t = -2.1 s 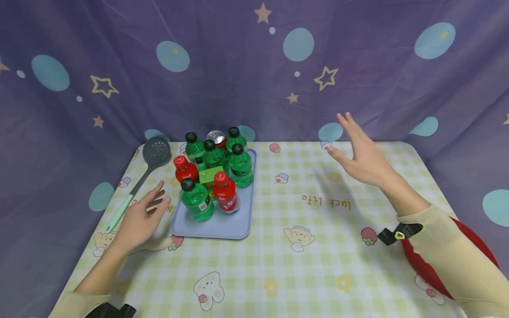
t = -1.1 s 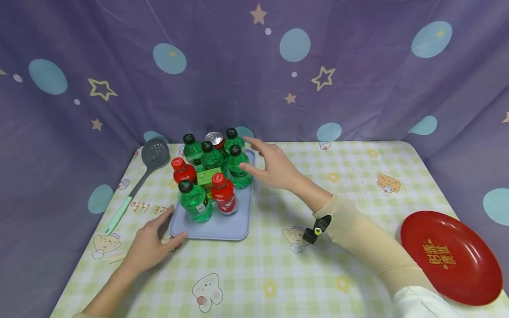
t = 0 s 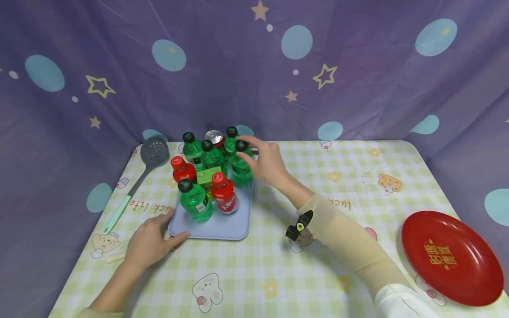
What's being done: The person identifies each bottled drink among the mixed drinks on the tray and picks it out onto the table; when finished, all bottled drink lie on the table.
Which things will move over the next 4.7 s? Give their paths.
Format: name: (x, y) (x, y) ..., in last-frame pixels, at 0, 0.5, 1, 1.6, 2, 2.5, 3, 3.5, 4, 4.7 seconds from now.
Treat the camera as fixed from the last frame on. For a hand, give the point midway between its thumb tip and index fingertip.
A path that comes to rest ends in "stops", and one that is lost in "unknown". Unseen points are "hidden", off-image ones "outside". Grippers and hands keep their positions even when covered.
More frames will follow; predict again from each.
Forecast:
green soda bottle with black cap: (242, 165) (262, 152) (285, 149) stops
right hand: (231, 146) (253, 131) (277, 129) (282, 129) (282, 131) (283, 133) (274, 126) (250, 121) (227, 131) (226, 141)

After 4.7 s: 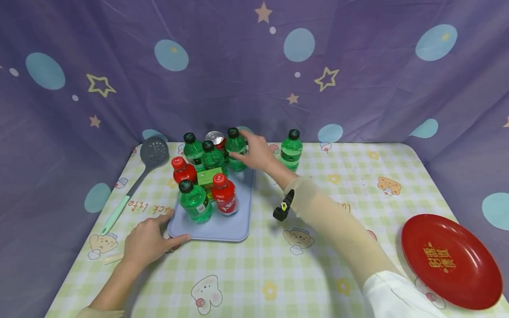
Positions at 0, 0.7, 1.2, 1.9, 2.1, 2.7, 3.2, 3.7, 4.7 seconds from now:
green soda bottle with black cap: (236, 150) (239, 149) (252, 134) (293, 97) (309, 95) (331, 118) (327, 134) (324, 144) (320, 150)
right hand: (227, 142) (230, 141) (244, 126) (286, 88) (301, 85) (324, 108) (323, 125) (320, 135) (315, 142)

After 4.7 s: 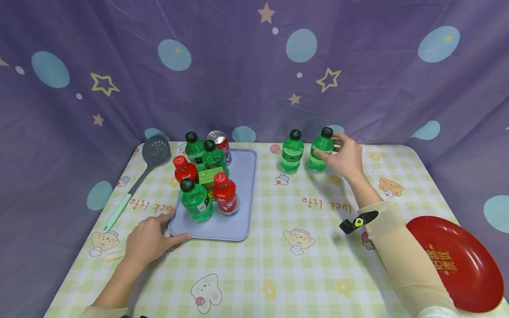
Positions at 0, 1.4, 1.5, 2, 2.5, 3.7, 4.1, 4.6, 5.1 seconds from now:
red drink bottle with red cap: (226, 194) (226, 194) (226, 194) (226, 194) (226, 194) (225, 193) (226, 194) (231, 191) (260, 173)
right hand: (317, 143) (317, 145) (317, 145) (318, 123) (281, 122) (217, 184) (215, 191) (221, 190) (252, 172)

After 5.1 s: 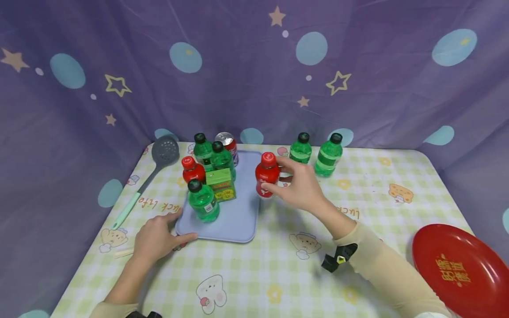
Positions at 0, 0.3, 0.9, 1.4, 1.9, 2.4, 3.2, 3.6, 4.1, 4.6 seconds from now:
red drink bottle with red cap: (267, 176) (289, 163) (325, 154) (352, 151) (364, 150) (362, 152) (360, 156) stops
right hand: (259, 174) (281, 160) (319, 150) (346, 147) (361, 145) (358, 147) (356, 150) (356, 151) (358, 134) (325, 111)

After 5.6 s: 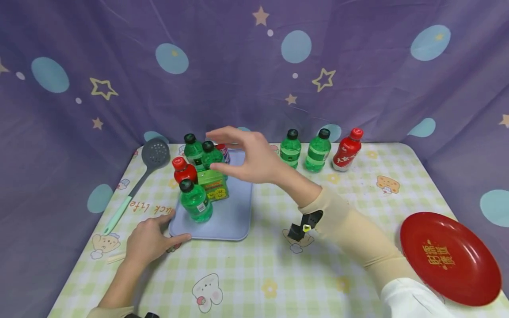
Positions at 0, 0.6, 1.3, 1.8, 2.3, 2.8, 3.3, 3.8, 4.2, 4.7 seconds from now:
green soda bottle with black cap: (196, 202) (196, 202) (195, 202) (195, 202) (195, 201) (196, 204) (208, 199) (233, 189) (257, 181) (285, 173)
right hand: (204, 151) (182, 182) (179, 193) (176, 192) (177, 193) (177, 194) (190, 186) (216, 175) (245, 166) (276, 155)

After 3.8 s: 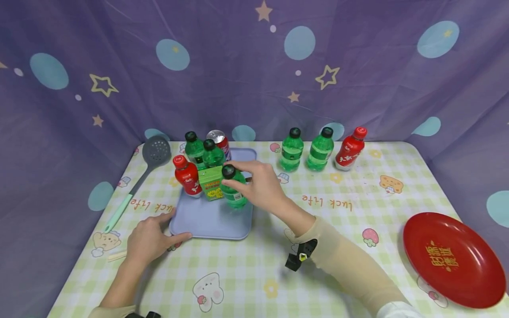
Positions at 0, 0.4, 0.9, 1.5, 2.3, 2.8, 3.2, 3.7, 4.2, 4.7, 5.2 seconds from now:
green soda bottle with black cap: (234, 188) (258, 180) (287, 172) (314, 169) (362, 160) (379, 152) stops
right hand: (217, 174) (247, 165) (278, 154) (311, 150) (364, 140) (384, 131) stops

